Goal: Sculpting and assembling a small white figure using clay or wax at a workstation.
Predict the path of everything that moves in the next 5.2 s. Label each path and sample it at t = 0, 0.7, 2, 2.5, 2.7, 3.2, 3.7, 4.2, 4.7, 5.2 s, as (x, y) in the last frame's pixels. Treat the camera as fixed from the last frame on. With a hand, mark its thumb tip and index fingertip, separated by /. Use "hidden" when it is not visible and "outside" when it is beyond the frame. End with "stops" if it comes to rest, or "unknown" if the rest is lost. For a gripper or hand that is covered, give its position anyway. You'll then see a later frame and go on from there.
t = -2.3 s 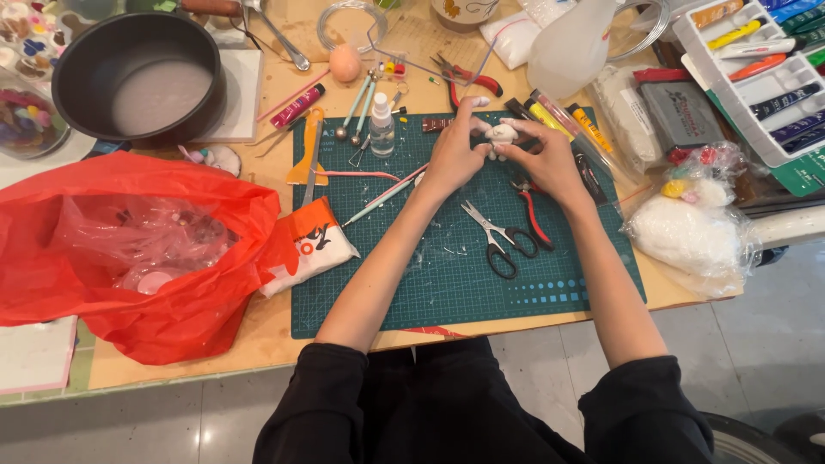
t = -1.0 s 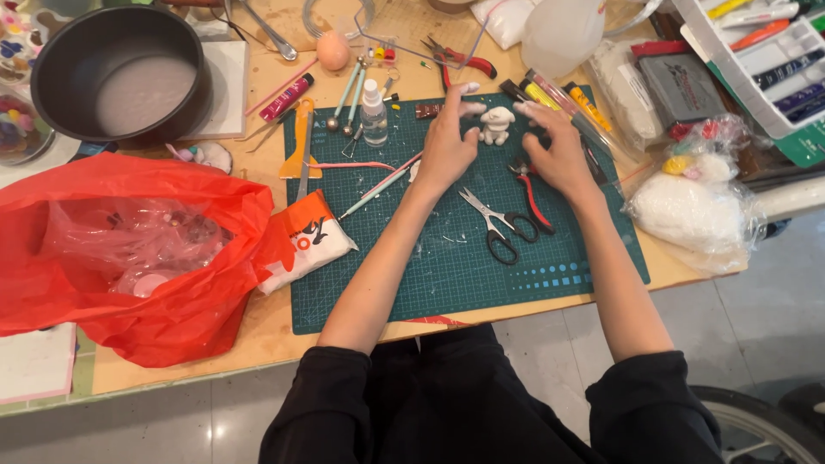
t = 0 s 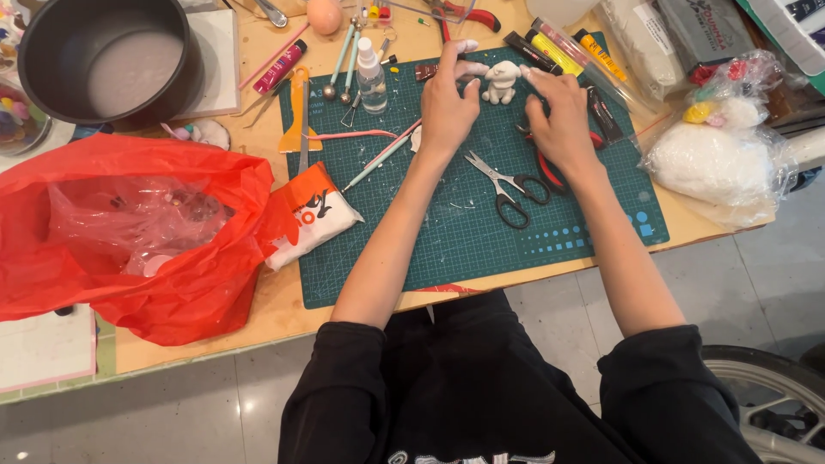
small white clay figure: (501, 81) (497, 80) (509, 83) (508, 86) (503, 79) (498, 72) (499, 73) (503, 58) (500, 43) (509, 80)
left hand: (476, 81)/(469, 40) (477, 84)/(469, 41) (487, 94)/(481, 38) (485, 100)/(481, 47) (488, 101)/(489, 43) (489, 94)/(481, 40) (487, 94)/(479, 45) (484, 83)/(484, 40) (481, 68)/(479, 30) (477, 96)/(477, 49)
right hand: (529, 102)/(524, 71) (491, 91)/(511, 39) (515, 100)/(531, 51) (502, 115)/(540, 46) (501, 109)/(540, 38) (497, 108)/(536, 33) (498, 112)/(536, 38) (511, 99)/(543, 32) (503, 93)/(536, 23) (514, 122)/(552, 35)

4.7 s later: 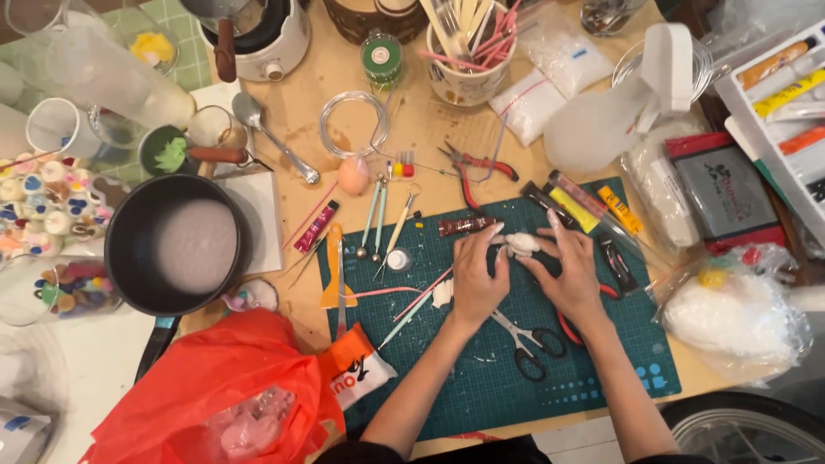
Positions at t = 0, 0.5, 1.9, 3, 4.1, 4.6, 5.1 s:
small white clay figure: (520, 245) (526, 273) (522, 268) (521, 275) (524, 271) (526, 274) (523, 279)
left hand: (501, 251)/(499, 224) (498, 279)/(497, 250) (495, 276)/(494, 249) (517, 299)/(499, 261) (497, 282)/(488, 247) stops
right hand: (523, 262)/(552, 208) (535, 297)/(568, 233) (527, 278)/(559, 223) (539, 279)/(560, 232) (517, 287)/(562, 228) (517, 285)/(567, 230) (526, 301)/(568, 243)

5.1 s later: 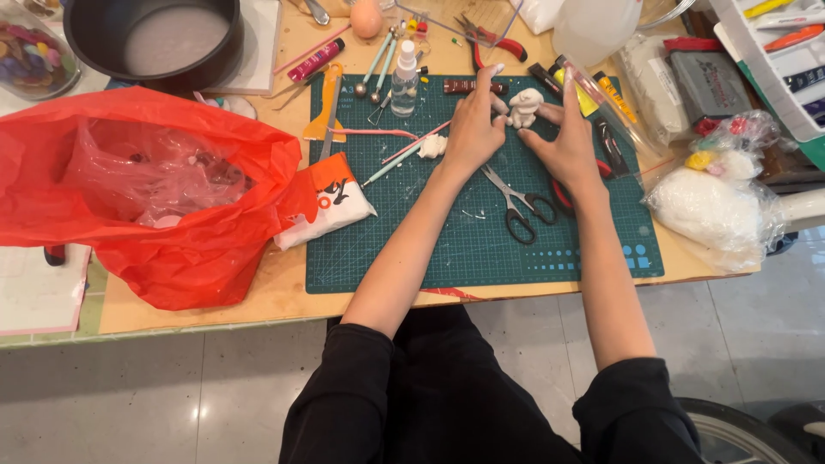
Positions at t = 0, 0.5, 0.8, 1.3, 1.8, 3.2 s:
small white clay figure: (523, 108) (521, 101) (518, 73) (518, 94) (546, 69) (534, 62)
left hand: (503, 118)/(498, 64) (526, 115)/(507, 48) (520, 79)/(495, 33) (510, 112)/(553, 17) (529, 90)/(519, 28) (528, 86)/(498, 16)
right hand: (521, 136)/(574, 63) (578, 92)/(585, 74) (591, 83)/(566, 78) (540, 114)/(508, 104) (537, 99)/(545, 67) (551, 89)/(560, 51)

